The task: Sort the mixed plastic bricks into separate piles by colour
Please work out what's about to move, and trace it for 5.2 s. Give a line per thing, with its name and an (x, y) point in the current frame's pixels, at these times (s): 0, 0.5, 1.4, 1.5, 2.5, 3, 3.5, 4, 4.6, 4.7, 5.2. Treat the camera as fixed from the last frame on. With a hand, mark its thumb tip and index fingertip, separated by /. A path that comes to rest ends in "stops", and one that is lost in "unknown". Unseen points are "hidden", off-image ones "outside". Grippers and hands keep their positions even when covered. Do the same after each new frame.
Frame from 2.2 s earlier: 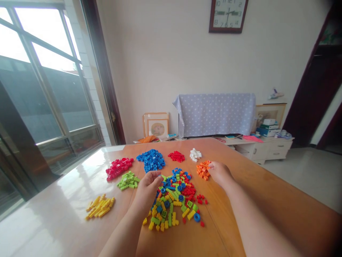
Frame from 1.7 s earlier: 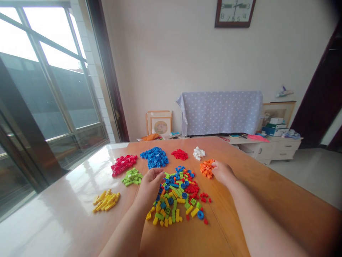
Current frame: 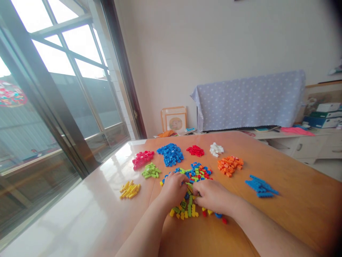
left hand: (182, 186)/(189, 185) (194, 187)/(198, 179) (151, 177)/(152, 169) (137, 181)/(138, 173) (152, 182)/(154, 179) (193, 193)/(192, 189) (189, 190)/(192, 184) (173, 177)/(174, 176) (199, 185)/(197, 183) (199, 184)/(197, 182) (171, 158)/(171, 159)
right hand: (200, 200)/(198, 198) (195, 179)/(196, 181) (195, 177)/(196, 181) (195, 177)/(196, 181) (198, 177)/(198, 181) (201, 175)/(198, 178) (208, 169)/(204, 170) (208, 183)/(200, 179) (207, 179)/(203, 178) (207, 179)/(203, 178) (207, 171)/(204, 172)

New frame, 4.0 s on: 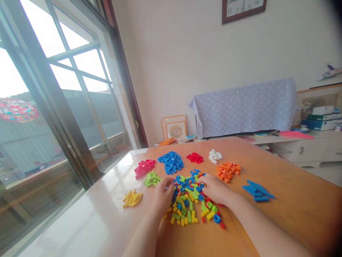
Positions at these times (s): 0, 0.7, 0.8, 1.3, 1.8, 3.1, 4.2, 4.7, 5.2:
left hand: (173, 184)/(174, 183) (198, 191)/(196, 189) (198, 191)/(196, 189) (171, 165)/(171, 167) unknown
right hand: (206, 189)/(199, 185) (206, 186)/(202, 185) (206, 185)/(202, 185) (205, 178)/(202, 178) (206, 176)/(203, 176) (211, 176)/(210, 179) (208, 178)/(205, 180) (200, 177)/(197, 178) (199, 180)/(196, 179)

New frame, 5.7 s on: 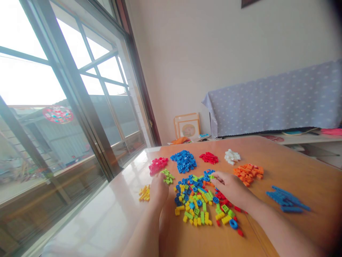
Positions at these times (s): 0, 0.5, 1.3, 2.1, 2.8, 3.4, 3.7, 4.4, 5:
left hand: (163, 184)/(166, 180) (164, 185)/(166, 184) (188, 184)/(186, 184) (164, 181)/(166, 180) (182, 184)/(186, 183) (194, 191)/(198, 192) (194, 191)/(198, 192) (186, 185)/(187, 183) (163, 181)/(164, 181)
right hand: (214, 180)/(211, 178) (213, 181)/(210, 180) (203, 189)/(200, 185) (210, 182)/(206, 183) (216, 184)/(215, 188) (213, 194)/(210, 192) (212, 191)/(212, 194) (203, 183)/(204, 184) (209, 178)/(210, 182)

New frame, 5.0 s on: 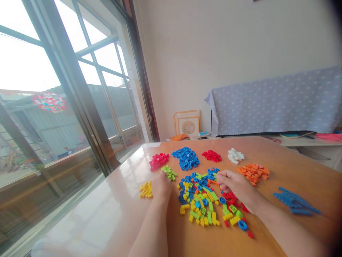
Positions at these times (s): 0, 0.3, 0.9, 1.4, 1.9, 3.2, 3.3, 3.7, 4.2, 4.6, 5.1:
long yellow brick: hidden hidden hidden hidden hidden hidden hidden hidden (209, 197) (208, 190) (184, 190)
left hand: (166, 178)/(167, 178) (166, 179)/(167, 179) (169, 174)/(170, 174) (190, 178)/(192, 180) (196, 181)/(197, 183) (197, 189)/(202, 189) (197, 189)/(202, 190) (200, 193)/(205, 194) (203, 196)/(208, 194) (207, 196)/(208, 193) (175, 172)/(175, 168)
right hand: (219, 177)/(218, 181) (228, 170)/(226, 173) (234, 169)/(232, 170) (223, 181)/(220, 180) (225, 183)/(224, 181) (223, 192)/(219, 190) (218, 194)/(215, 192) (216, 196)/(213, 195) (219, 198)/(215, 195) (212, 192)/(213, 191) (216, 190)/(216, 192)

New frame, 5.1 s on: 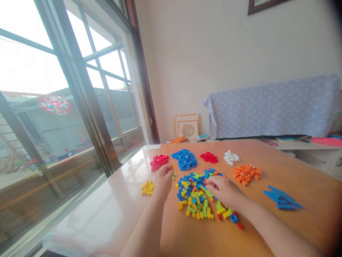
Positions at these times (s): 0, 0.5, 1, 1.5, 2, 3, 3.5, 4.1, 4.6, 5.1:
long yellow brick: (182, 187) (163, 187) (145, 187) hidden hidden hidden hidden hidden hidden hidden
light green brick: hidden hidden hidden hidden hidden (203, 183) (186, 183) (170, 182) hidden hidden
left hand: (174, 171)/(174, 168) (146, 180)/(147, 178) (145, 188)/(147, 183) (159, 184)/(161, 182) (183, 171)/(184, 169) (203, 188)/(203, 183) (183, 180)/(183, 180) (168, 184)/(170, 181) (170, 181)/(172, 179) (191, 182)/(192, 180)
right hand: (210, 187)/(210, 189) (210, 187)/(211, 192) (210, 187)/(212, 192) (214, 184)/(215, 189) (212, 190)/(215, 192) (205, 184)/(205, 183) (208, 181)/(208, 179) (210, 179)/(209, 178) (210, 180)/(209, 178) (208, 180)/(207, 180)

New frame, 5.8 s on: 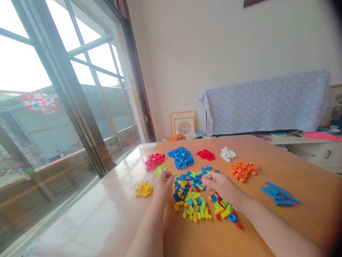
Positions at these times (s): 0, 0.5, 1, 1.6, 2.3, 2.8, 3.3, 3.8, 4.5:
long blue brick: hidden hidden hidden hidden hidden (213, 168) (259, 168) (274, 186) (271, 188)
left hand: (173, 177)/(173, 178) (165, 179)/(165, 178) (169, 179)/(171, 178) (188, 184)/(193, 181) (194, 189)/(197, 187) (190, 181)/(192, 180) (182, 174)/(184, 174) (179, 174)/(180, 174) (178, 173)/(179, 174)
right hand: (204, 181)/(204, 184) (205, 180)/(206, 184) (208, 178)/(207, 182) (208, 182)/(205, 182) (207, 185)/(207, 188) (221, 172)/(220, 173) (268, 174)/(267, 176) (287, 191)/(286, 189) (228, 217)/(229, 204)

